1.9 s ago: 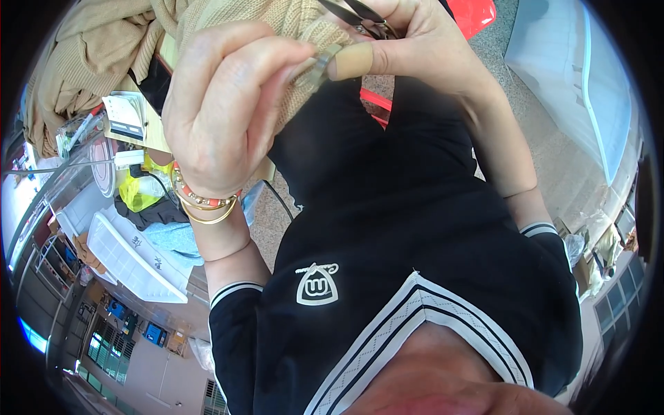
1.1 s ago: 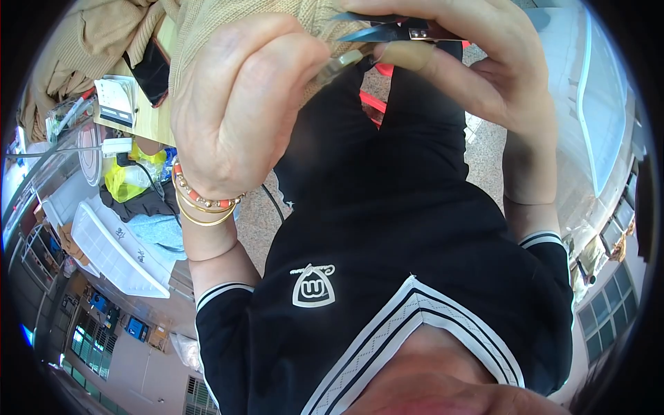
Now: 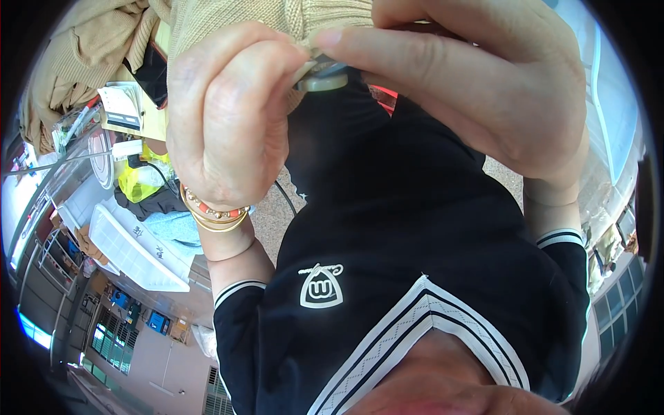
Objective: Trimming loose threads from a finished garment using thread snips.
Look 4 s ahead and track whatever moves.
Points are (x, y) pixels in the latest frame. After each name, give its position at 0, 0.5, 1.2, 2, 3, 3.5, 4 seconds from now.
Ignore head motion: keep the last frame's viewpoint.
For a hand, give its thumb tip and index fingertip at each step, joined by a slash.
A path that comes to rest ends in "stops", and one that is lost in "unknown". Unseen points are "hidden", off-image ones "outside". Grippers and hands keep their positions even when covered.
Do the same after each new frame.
beige knit buttoned cardigan: (285, 16) (259, 61) (300, 52) outside (267, 22) (270, 22) (263, 21)
metal thread snips: (332, 67) (388, 20) outside outside outside outside outside
left hand: (294, 58)/(295, 40) (151, 59)/(143, 36) (201, 118)/(198, 105) (257, 39)/(244, 25) (247, 6)/outside outside outside
right hand: (421, 54)/(400, 2) (388, 36)/outside outside (333, 12)/outside outside outside outside

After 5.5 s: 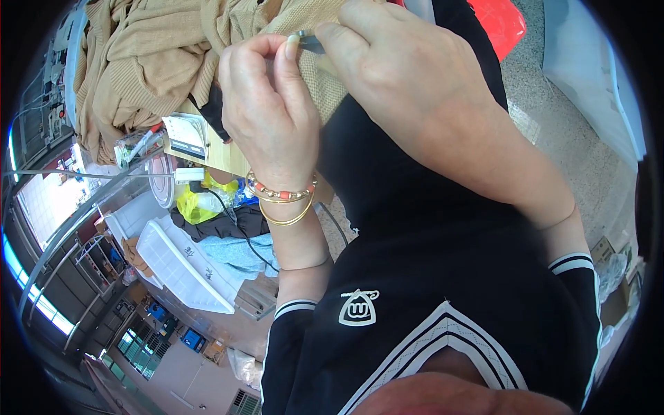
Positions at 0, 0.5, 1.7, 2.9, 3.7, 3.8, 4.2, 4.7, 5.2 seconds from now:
beige knit buttoned cardigan: (316, 78) (307, 80) (320, 105) (339, 106) (347, 101) stops
metal thread snips: (313, 44) (329, 50) (476, 35) (402, 62) (394, 64) (393, 64) (393, 64) (374, 74) (361, 75)
left hand: (289, 44)/(281, 50) (255, 66)/(255, 65) (275, 124)/(273, 100) (322, 89)/(312, 69) (317, 89)/(305, 72) (323, 87)/(308, 71) (313, 80)/(306, 67) (314, 77)/(305, 69) (309, 71)/(301, 65)
right hand: (348, 67)/(350, 56) (342, 59)/(349, 31) (448, 44)/(450, 31) (357, 68)/(343, 51) (353, 75)/(338, 54) (352, 76)/(338, 56) (352, 73)/(337, 53) (375, 101)/(378, 48) (392, 100)/(378, 51)

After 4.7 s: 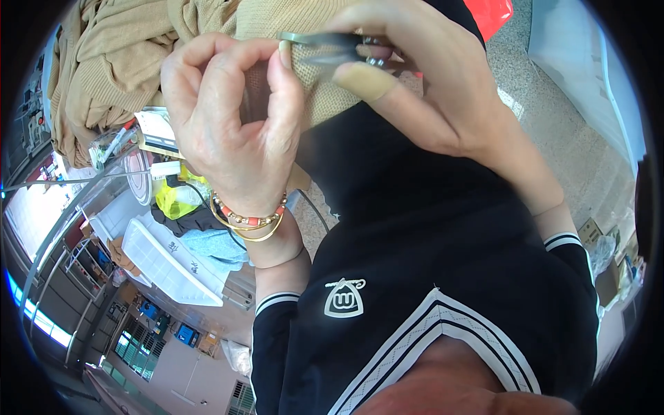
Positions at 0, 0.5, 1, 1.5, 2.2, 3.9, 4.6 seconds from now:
beige knit buttoned cardigan: (316, 83) (315, 83) (317, 78) (308, 78) (293, 71) (297, 65) (305, 68)
metal thread snips: (344, 49) (330, 51) (324, 48) (315, 45) (322, 43) outside (402, 44)
left hand: (280, 58)/(269, 50) (275, 52)/(265, 46) (276, 59)/(264, 50) (269, 54)/(255, 50) (258, 76)/(239, 68) (219, 130)/(213, 121) (278, 68)/(268, 65)
right hand: (346, 80)/(349, 20) (366, 78)/(349, 23) (358, 69)/(348, 43) (355, 70)/(327, 33) (340, 60)/(336, 35) outside (362, 70)/(336, 10)

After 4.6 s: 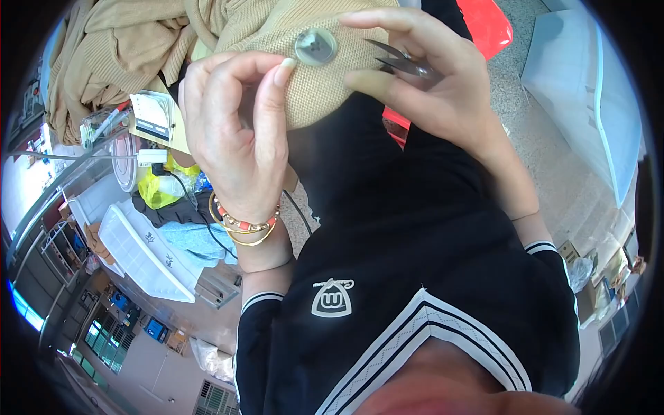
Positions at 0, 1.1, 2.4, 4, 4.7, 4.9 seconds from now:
beige knit buttoned cardigan: (311, 73) (306, 85) (297, 79) (296, 64) (292, 64) (290, 67)
metal thread snips: (405, 62) (373, 63) (347, 56) (357, 83) (345, 82) (347, 83)
left hand: (286, 70)/(277, 65) (274, 63)/(275, 50) (268, 42)/(264, 38) (303, 106)/(284, 89) (303, 99)/(292, 93) (299, 104)/(287, 98)
right hand: (364, 82)/(349, 22) (371, 93)/(364, 30) (358, 72)/(350, 25) (372, 106)/(355, 53) (364, 107)/(344, 57) (347, 98)/(330, 49)

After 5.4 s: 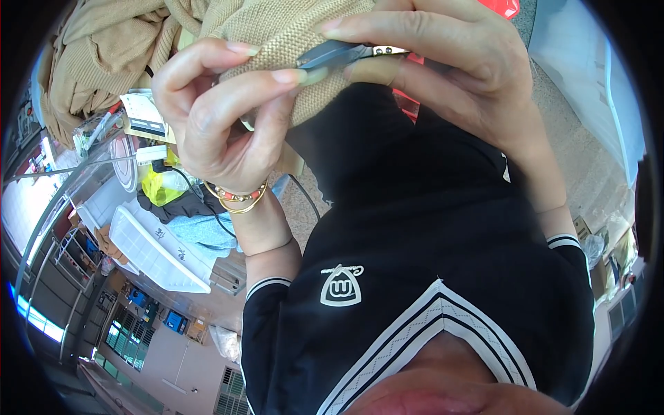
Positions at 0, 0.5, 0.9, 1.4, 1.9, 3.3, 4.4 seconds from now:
beige knit buttoned cardigan: (285, 36) (273, 53) (274, 76) (306, 42) (261, 18) (273, 48) (285, 43)
metal thread snips: (348, 53) (360, 27) (391, 18) outside (370, 49) (368, 36) (367, 14)
left hand: (303, 78)/(287, 73) (279, 84)/(221, 52) (217, 104)/(213, 77) (239, 80)/(237, 67) (269, 66)/(239, 33) (236, 26)/outside (237, 14)/outside
right hand: (374, 77)/(346, 24) (371, 59)/(349, 10) (332, 53)/(338, 3) outside (346, 54)/(295, 2) (322, 38)/(295, 5) (330, 19)/outside

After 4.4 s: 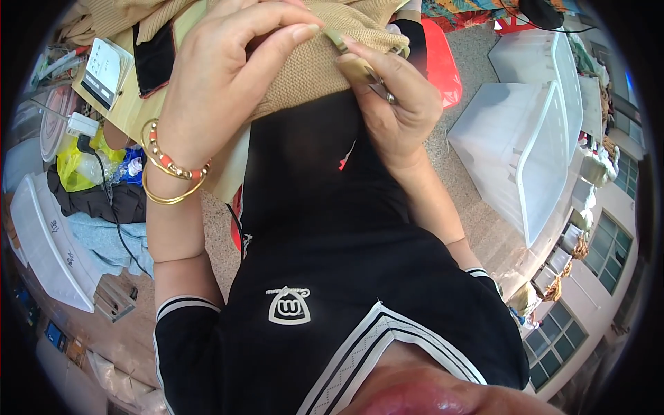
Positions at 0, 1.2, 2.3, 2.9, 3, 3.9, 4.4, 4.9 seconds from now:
beige knit buttoned cardigan: (306, 73) (297, 51) (320, 59) (316, 61) (315, 62) (283, 82) (317, 78) (294, 47)
metal thread snips: (378, 83) (372, 85) (399, 57) (372, 52) (371, 50) (419, 82) (428, 78) (351, 104)
left hand: (295, 26)/(311, 14) (296, 53)/(310, 32) (308, 26)/(306, 21) (310, 26)/(305, 19) (308, 26)/(306, 18) (205, 84)/(225, 49) (267, 83)/(275, 50) (289, 104)/(291, 65)
right hand: (343, 72)/(344, 40) (341, 72)/(344, 46) (392, 73)/(410, 25) (383, 72)/(388, 42) (383, 70)/(387, 41) (383, 94)/(391, 81) (409, 84)/(407, 73) (351, 110)/(349, 59)

